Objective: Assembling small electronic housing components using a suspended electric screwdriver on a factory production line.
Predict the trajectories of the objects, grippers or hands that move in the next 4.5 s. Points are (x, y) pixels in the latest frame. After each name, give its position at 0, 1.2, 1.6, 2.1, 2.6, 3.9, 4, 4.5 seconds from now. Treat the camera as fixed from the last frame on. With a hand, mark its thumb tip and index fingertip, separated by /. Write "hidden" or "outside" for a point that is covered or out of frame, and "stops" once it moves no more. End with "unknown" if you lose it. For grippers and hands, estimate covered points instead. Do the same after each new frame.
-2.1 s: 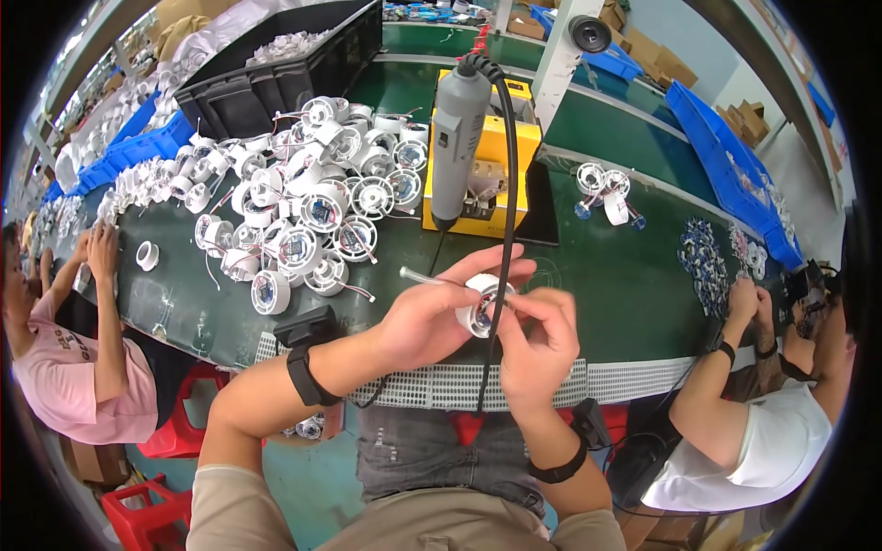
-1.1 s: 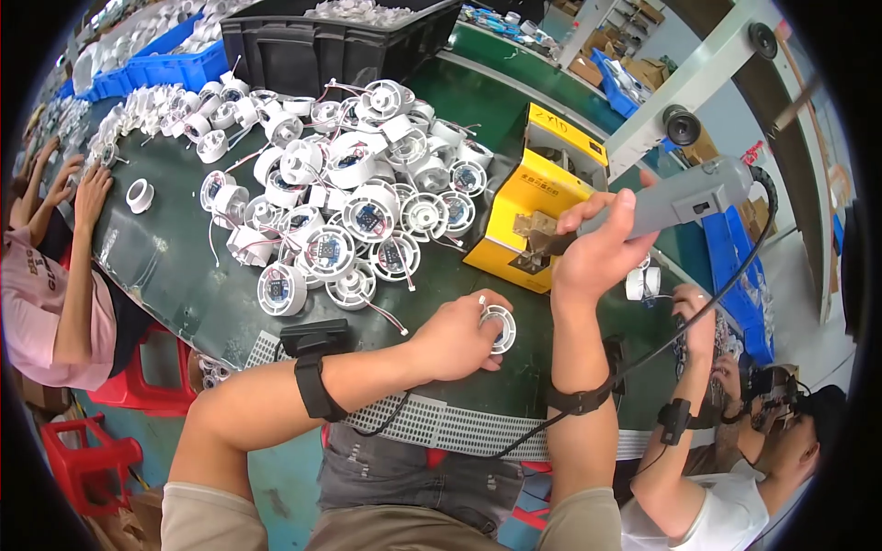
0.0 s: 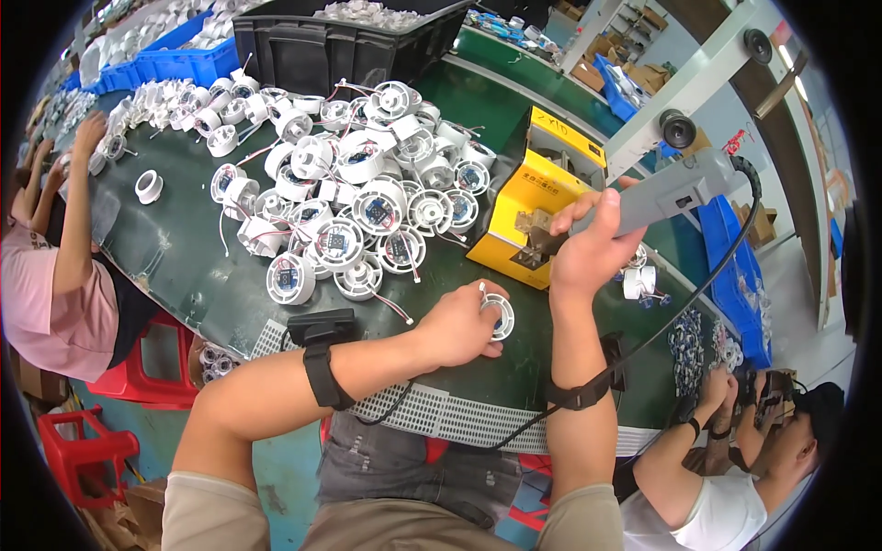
grey electric screwdriver: (656, 197) (608, 276) (542, 197) stops
white round housing with wires: (493, 317) (452, 264) hidden hidden hidden hidden hidden hidden
white round housing with wires: (638, 282) (638, 282) (644, 276) (524, 347) (513, 353) (505, 325) (503, 318) (510, 338)
left hand: (499, 310)/(502, 304) (459, 263)/(455, 232) (460, 251)/(460, 218) (528, 381)/(551, 338) (516, 385)/(540, 343) (509, 311)/(527, 296) (507, 309)/(520, 273) (523, 329)/(548, 299)
right hand: (612, 195)/(620, 178) (623, 279)/(617, 246) (636, 278)/(658, 276) (573, 354)/(562, 328) (559, 359)/(549, 353) (536, 362)/(554, 351) (535, 362)/(542, 348) (526, 345)/(538, 332)

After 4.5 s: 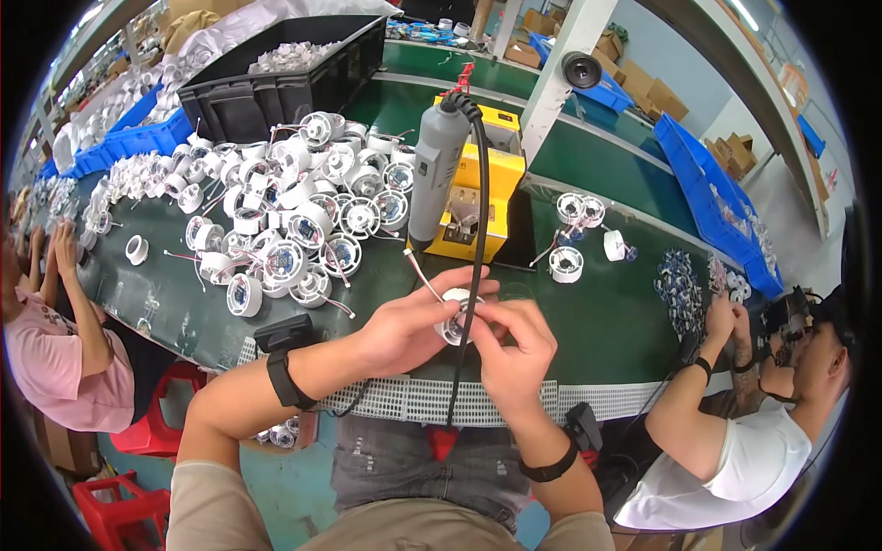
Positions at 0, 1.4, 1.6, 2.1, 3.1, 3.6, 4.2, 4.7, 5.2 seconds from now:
grey electric screwdriver: (436, 172) (529, 134) (530, 131) (504, 214) (489, 184) stops
white round housing with wires: (459, 315) (457, 304) (462, 305) (457, 301) (345, 187) (388, 279) stops
white round housing with wires: (615, 245) (615, 245) (615, 245) (611, 235) (602, 214) (558, 308) (515, 341) (473, 338) (458, 333)
left hand: (457, 301)/(486, 270) (445, 292)/(451, 285) (449, 291)/(454, 284) (444, 288)/(449, 283) (357, 211)/(325, 165) (386, 247)/(382, 226) (427, 300)/(420, 287) (465, 357)/(489, 311) (450, 310)/(477, 311)
right hand: (474, 319)/(482, 304) (512, 142)/(524, 125) (512, 141)/(523, 126) (503, 229)/(522, 184) (597, 218)/(610, 212) (554, 324)/(575, 311) (499, 358)/(528, 349) (507, 336)/(510, 314) (484, 357)/(490, 359)

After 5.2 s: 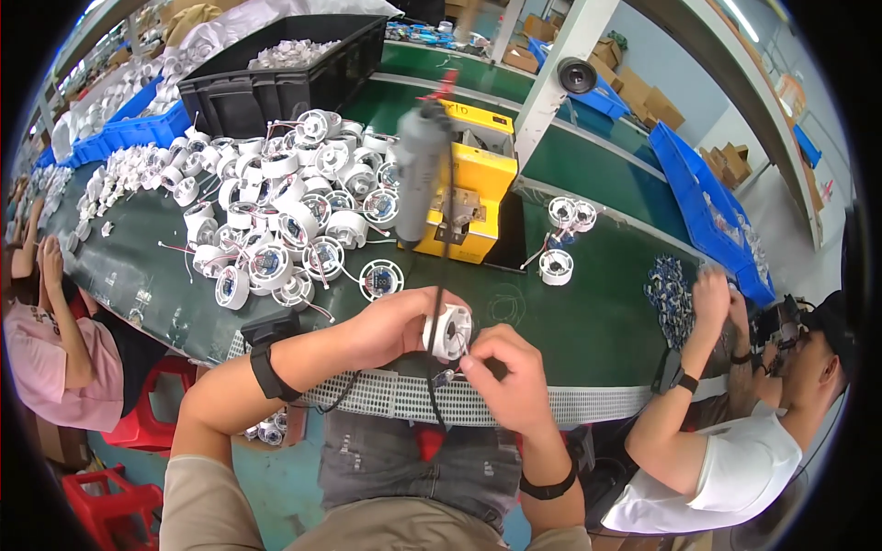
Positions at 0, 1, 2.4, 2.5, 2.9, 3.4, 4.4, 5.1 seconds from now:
grey electric screwdriver: (419, 172) (419, 172) (468, 163) (434, 189) (550, 140) (546, 143) (524, 217) (513, 215)
white round housing with wires: (448, 332) (453, 327) (427, 285) (427, 287) (446, 298) (449, 299) (440, 298) (421, 292)
left hand: (441, 308)/(467, 310) (449, 306)/(473, 301) (419, 283)/(418, 264) (422, 285)/(421, 267) (441, 293)/(445, 277) (440, 295)/(446, 279) (438, 290)/(442, 282) (411, 276)/(417, 258)
right hand: (473, 356)/(479, 358) (482, 351)/(488, 330) (462, 194)/(461, 162) (428, 225)/(453, 177) (511, 144)/(538, 111) (513, 141)/(529, 119) (506, 229)/(508, 193) (501, 264)/(492, 211)

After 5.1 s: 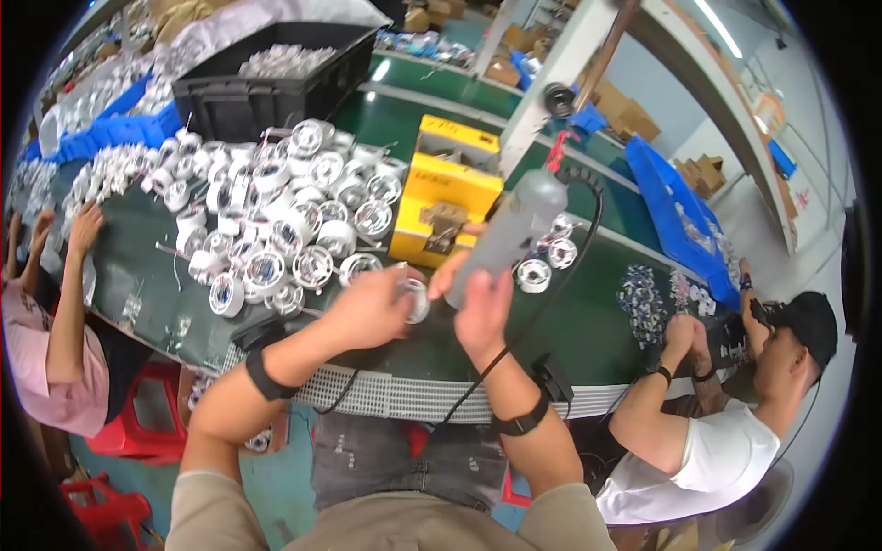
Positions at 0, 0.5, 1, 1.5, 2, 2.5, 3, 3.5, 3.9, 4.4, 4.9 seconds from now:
grey electric screwdriver: (509, 237) (547, 216) (547, 216) (547, 216) (547, 216) (547, 216) (547, 216) (547, 216) (418, 187) (537, 164) (542, 214)
white round housing with wires: (533, 275) (558, 307) (452, 363) (439, 342) (435, 335) (436, 325) (453, 330) (455, 334) (429, 322) (434, 318) (429, 309)
left hand: (402, 285)/(407, 267) (404, 316)/(402, 306) (464, 363)/(480, 347) (448, 302)/(459, 327) (443, 290)/(460, 325) (434, 298)/(454, 298) (450, 306)/(475, 301) (460, 337)/(474, 308) (438, 318)/(446, 296) (435, 314)/(447, 302) (431, 303)/(438, 295)
right hand: (492, 277)/(481, 227) (543, 311)/(565, 313) (486, 354)/(498, 336) (466, 361)/(468, 363) (455, 352)/(461, 357) (472, 348)/(479, 338) (462, 339)/(467, 323) (466, 337)/(466, 316) (402, 229)/(440, 185) (496, 167)/(525, 143) (497, 219)/(519, 187)

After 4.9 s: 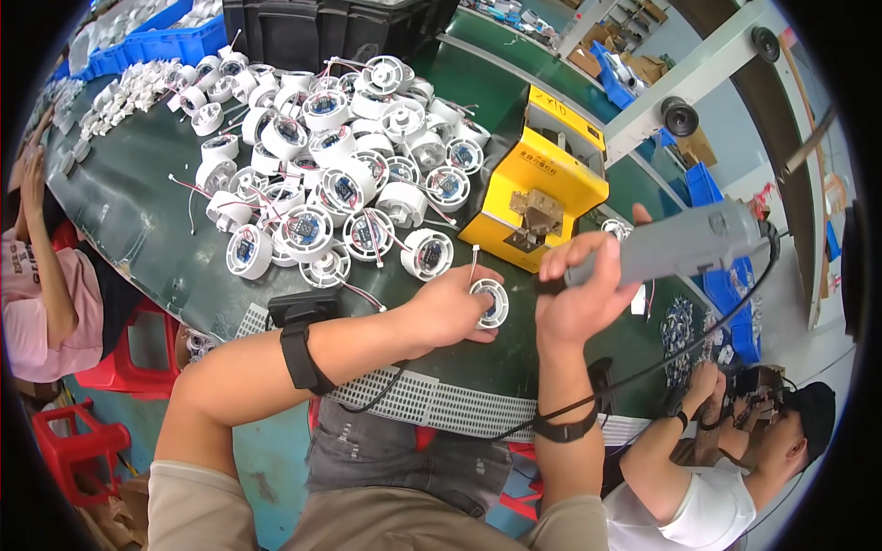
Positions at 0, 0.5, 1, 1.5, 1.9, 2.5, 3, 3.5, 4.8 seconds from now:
grey electric screwdriver: (664, 248) (639, 266) (600, 256) (584, 214) (584, 214) (584, 214) (584, 214) (584, 214) (672, 204)
white round housing with wires: (638, 300) (638, 300) (638, 300) (634, 305) (517, 347) (499, 336) (505, 340) (511, 340) (488, 304)
left hand: (494, 300)/(501, 290) (491, 296)/(499, 287) (480, 290)/(487, 260) (475, 260)/(475, 246) (524, 336)/(538, 324) (514, 302)/(525, 319) (516, 308)/(531, 314) (518, 330)/(536, 309) (489, 298)/(495, 285)
right hand: (610, 235)/(633, 203) (573, 265)/(596, 225) (562, 288)/(569, 241) (619, 310)/(644, 302) (502, 368)/(542, 331) (524, 358)/(522, 365) (528, 364)/(545, 360) (528, 362)/(533, 342) (628, 188)/(648, 163)

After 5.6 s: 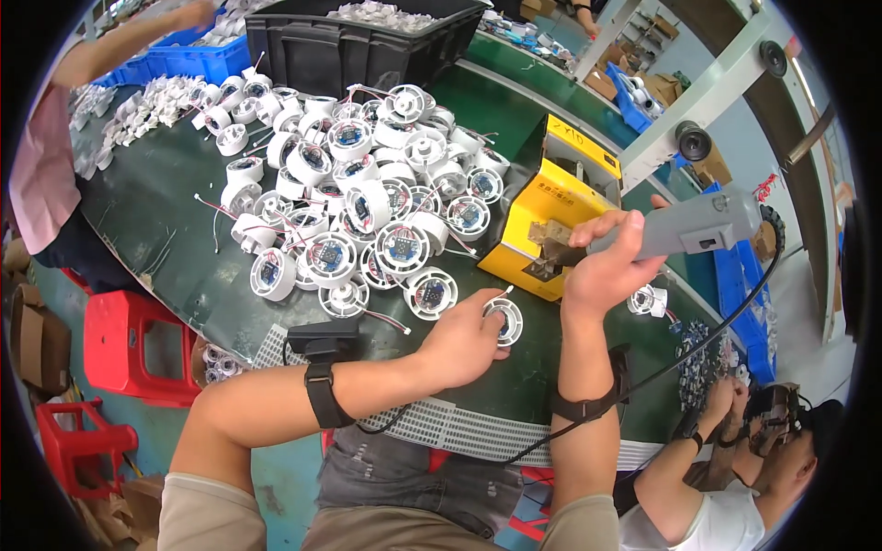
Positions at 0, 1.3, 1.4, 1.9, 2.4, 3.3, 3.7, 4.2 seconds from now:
grey electric screwdriver: (678, 229) (627, 285) (642, 292) (586, 223) stops
white round housing with wires: (502, 321) (483, 315) (489, 316) (430, 213) hidden hidden hidden hidden
white round housing with wires: (657, 302) (657, 302) (657, 302) (655, 303) (524, 359) (514, 368) (516, 356) (523, 375)
left hand: (500, 316)/(502, 300) (501, 309)/(502, 295) (497, 309)/(497, 293) (442, 222)/(430, 174) (530, 378)/(547, 343) (535, 338)/(546, 352) (528, 333)/(542, 329) (531, 367)/(548, 353)
right hand: (636, 211)/(651, 193) (578, 292)/(584, 253) (585, 304)/(582, 256) (645, 314)/(660, 296) (531, 397)/(567, 355) (537, 389)/(534, 392) (550, 399)/(557, 387) (532, 391)/(546, 377)

